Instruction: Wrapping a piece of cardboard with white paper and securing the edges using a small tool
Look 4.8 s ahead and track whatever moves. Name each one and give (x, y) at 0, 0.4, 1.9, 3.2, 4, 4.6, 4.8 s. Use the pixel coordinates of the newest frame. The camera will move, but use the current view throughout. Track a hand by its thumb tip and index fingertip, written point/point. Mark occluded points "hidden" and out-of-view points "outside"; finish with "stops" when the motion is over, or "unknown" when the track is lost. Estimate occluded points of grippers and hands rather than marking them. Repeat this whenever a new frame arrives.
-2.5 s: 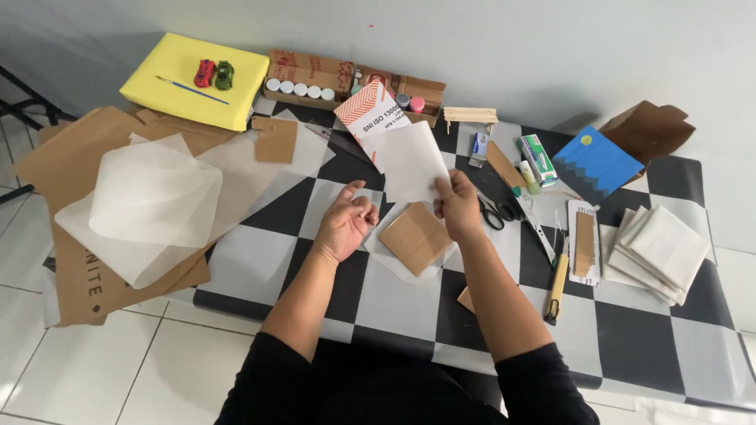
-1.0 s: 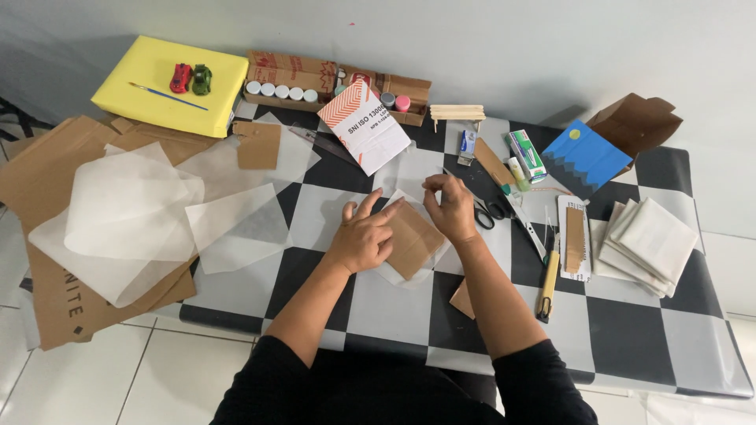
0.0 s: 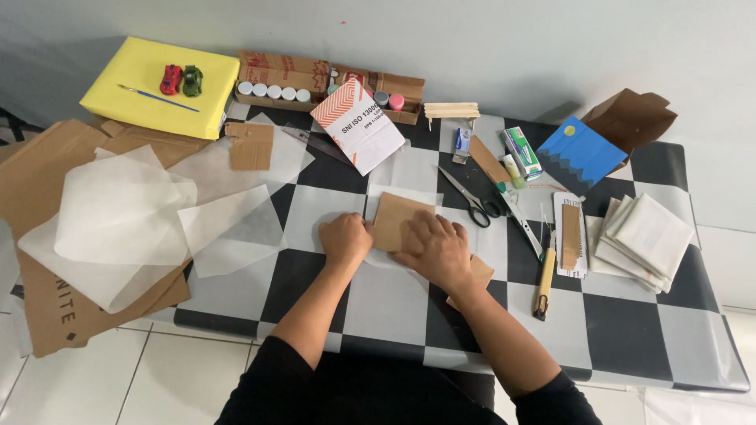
left hand: (367, 224)/(361, 229) (384, 258)/(374, 213) (382, 254)/(383, 211) (382, 250)/(382, 217) (379, 251)/(383, 227) (385, 250)/(385, 248) (395, 250)/(385, 247)
right hand: (395, 255)/(411, 222) (412, 259)/(406, 225) (424, 256)/(427, 226) (442, 265)/(435, 229) (426, 262)/(427, 257) stops

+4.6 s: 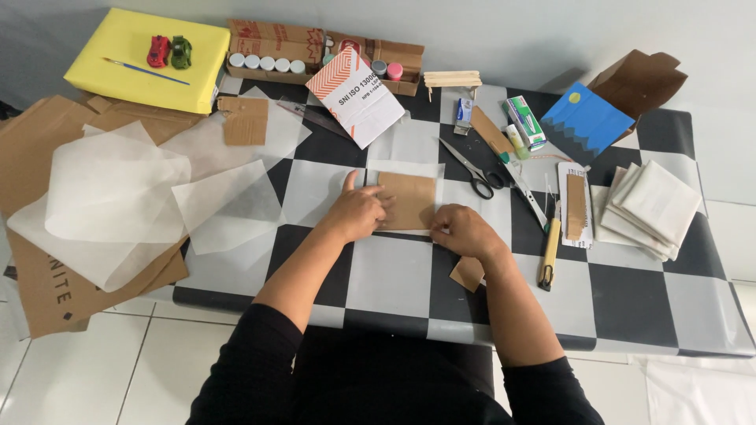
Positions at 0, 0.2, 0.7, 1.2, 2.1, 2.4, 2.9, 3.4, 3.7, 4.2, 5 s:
left hand: (387, 225)/(387, 223) (398, 224)/(387, 221) (398, 225)/(389, 220) (395, 224)/(389, 219) (408, 227)/(409, 221) (410, 226)/(410, 220) (408, 222)/(412, 218) (405, 223)/(410, 190) (410, 225)/(411, 188) (407, 226)/(412, 194) (405, 212)/(411, 196)
right hand: (430, 235)/(431, 230) (430, 233)/(431, 229) (430, 228)/(435, 231) (415, 233)/(417, 213) (452, 194)/(434, 183) (437, 182)/(429, 167) (426, 173)/(414, 154) (422, 181)/(413, 185) (434, 181)/(422, 176) (426, 191)/(423, 182) (447, 180)/(450, 171)

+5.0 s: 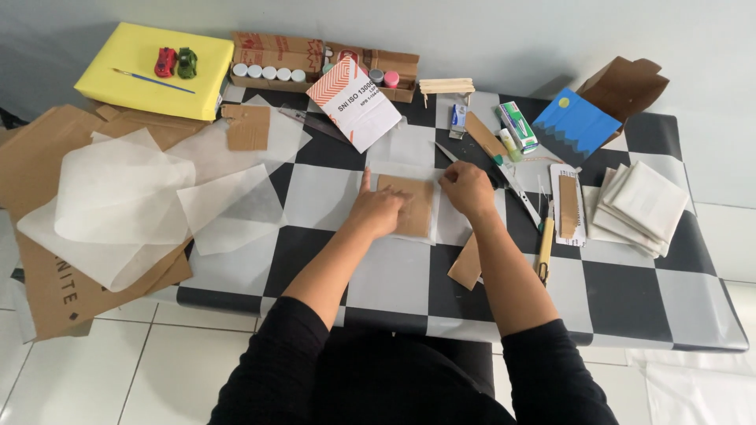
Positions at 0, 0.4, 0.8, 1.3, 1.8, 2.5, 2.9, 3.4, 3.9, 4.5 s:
left hand: (403, 215)/(409, 199) (403, 225)/(409, 205) (403, 231)/(410, 208) (407, 235)/(405, 207) (402, 227)/(405, 207) (403, 216)/(405, 206) (421, 221)/(404, 205) (421, 222)/(411, 209) (418, 223)/(419, 209) (354, 197)/(342, 186)
right hand: (444, 183)/(446, 175) (434, 180)/(437, 178) (439, 184)/(443, 182) (437, 183)/(441, 182) (425, 185)/(438, 178) (422, 202)/(426, 190) (436, 193)/(431, 185) (431, 199)/(426, 188) (422, 212)/(422, 188) (417, 225)/(417, 189)

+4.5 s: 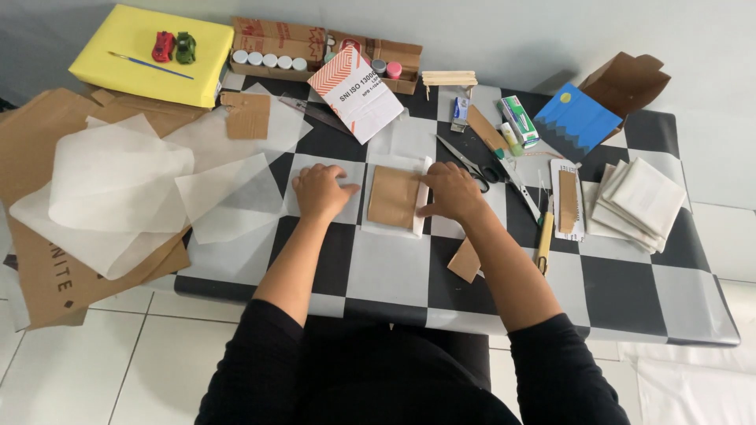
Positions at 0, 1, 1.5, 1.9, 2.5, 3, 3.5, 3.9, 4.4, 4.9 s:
brown cardboard square: (392, 198) (397, 201) (397, 202) (397, 200) (401, 200) (403, 201) stops
left hand: (354, 187)/(342, 176) (368, 195)/(350, 171) (369, 199)/(365, 201) (372, 202)/(371, 205) (369, 200)/(368, 197) (368, 201)/(367, 193) (369, 202)/(366, 193) (382, 203)/(385, 182) (350, 197)/(358, 187) (377, 210)/(383, 189)
right hand: (417, 216)/(417, 180) (424, 217)/(377, 190) (426, 223)/(383, 185) (424, 219)/(376, 181) (454, 161)/(445, 154) (404, 230)/(398, 208) stops

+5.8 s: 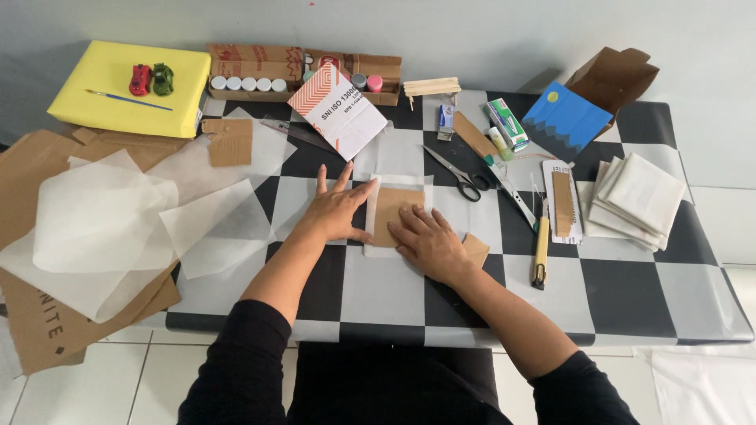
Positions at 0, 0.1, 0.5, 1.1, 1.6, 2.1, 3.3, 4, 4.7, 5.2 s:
silver and green stapler: (512, 194) (512, 194) (512, 194) (512, 194) (512, 194) (512, 194) (512, 194) (512, 194) (505, 201) (409, 191)
left hand: (376, 245)/(375, 183) (376, 244)/(375, 185) (378, 241)/(371, 200) (378, 250)/(377, 186) (376, 257)/(377, 187) (377, 258)/(375, 176) (376, 257)/(370, 187) (373, 258)/(369, 188) stops
right hand: (398, 248)/(389, 225) (398, 249)/(389, 226) (398, 248)/(390, 226) (399, 248)/(391, 225) (397, 246)/(390, 226) (399, 243)/(371, 205) (397, 236)/(382, 206) (414, 217)/(408, 205) (481, 173)/(477, 166) (395, 197)/(391, 184)

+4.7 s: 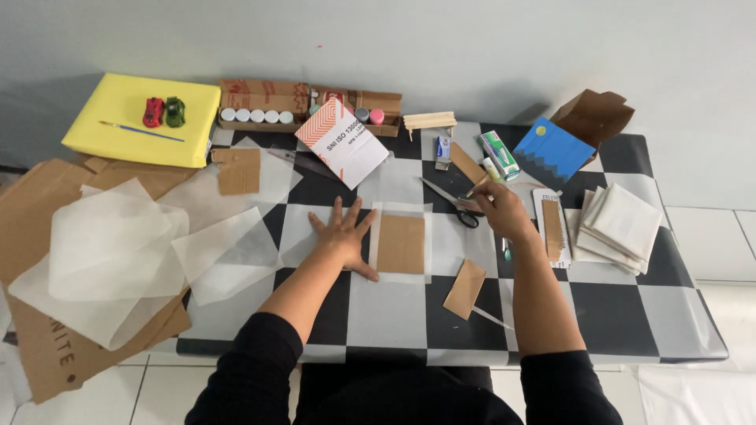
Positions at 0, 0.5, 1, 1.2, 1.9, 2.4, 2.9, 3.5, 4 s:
silver and green stapler: (501, 224) (412, 214) (413, 216) (412, 215) (413, 216) (414, 215) (415, 215) (425, 219) (412, 261)
right hand: (478, 197)/(473, 190) (397, 219)/(393, 206) (391, 220)/(386, 210) (391, 219)/(386, 210) (390, 217)/(386, 215) (391, 218)/(387, 214) (390, 218)/(386, 215) (404, 213)/(399, 204) (388, 262)/(380, 254)

